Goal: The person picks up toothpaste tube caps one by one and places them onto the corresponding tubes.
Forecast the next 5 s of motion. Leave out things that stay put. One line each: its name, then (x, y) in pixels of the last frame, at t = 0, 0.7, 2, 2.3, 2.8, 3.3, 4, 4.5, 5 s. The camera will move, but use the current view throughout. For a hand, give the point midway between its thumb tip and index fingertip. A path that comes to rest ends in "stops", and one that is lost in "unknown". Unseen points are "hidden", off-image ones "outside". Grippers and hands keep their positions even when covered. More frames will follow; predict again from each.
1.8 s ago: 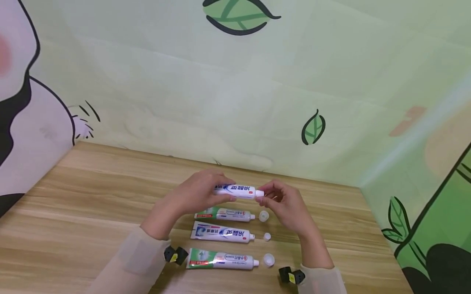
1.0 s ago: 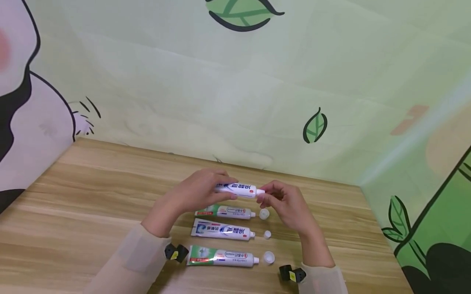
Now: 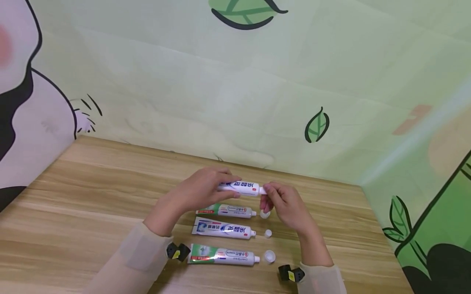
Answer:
left hand: (238, 186) (236, 183) (236, 185) (236, 185) (232, 184) (226, 181) (225, 183) (225, 183) (222, 185)

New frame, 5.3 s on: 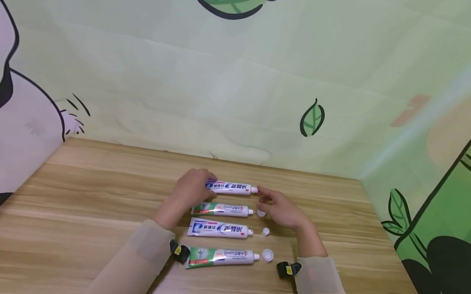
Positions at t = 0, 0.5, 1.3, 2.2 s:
left hand: (217, 184) (216, 184) (217, 182) (220, 202)
right hand: (252, 191) (251, 191) (257, 194) (254, 205)

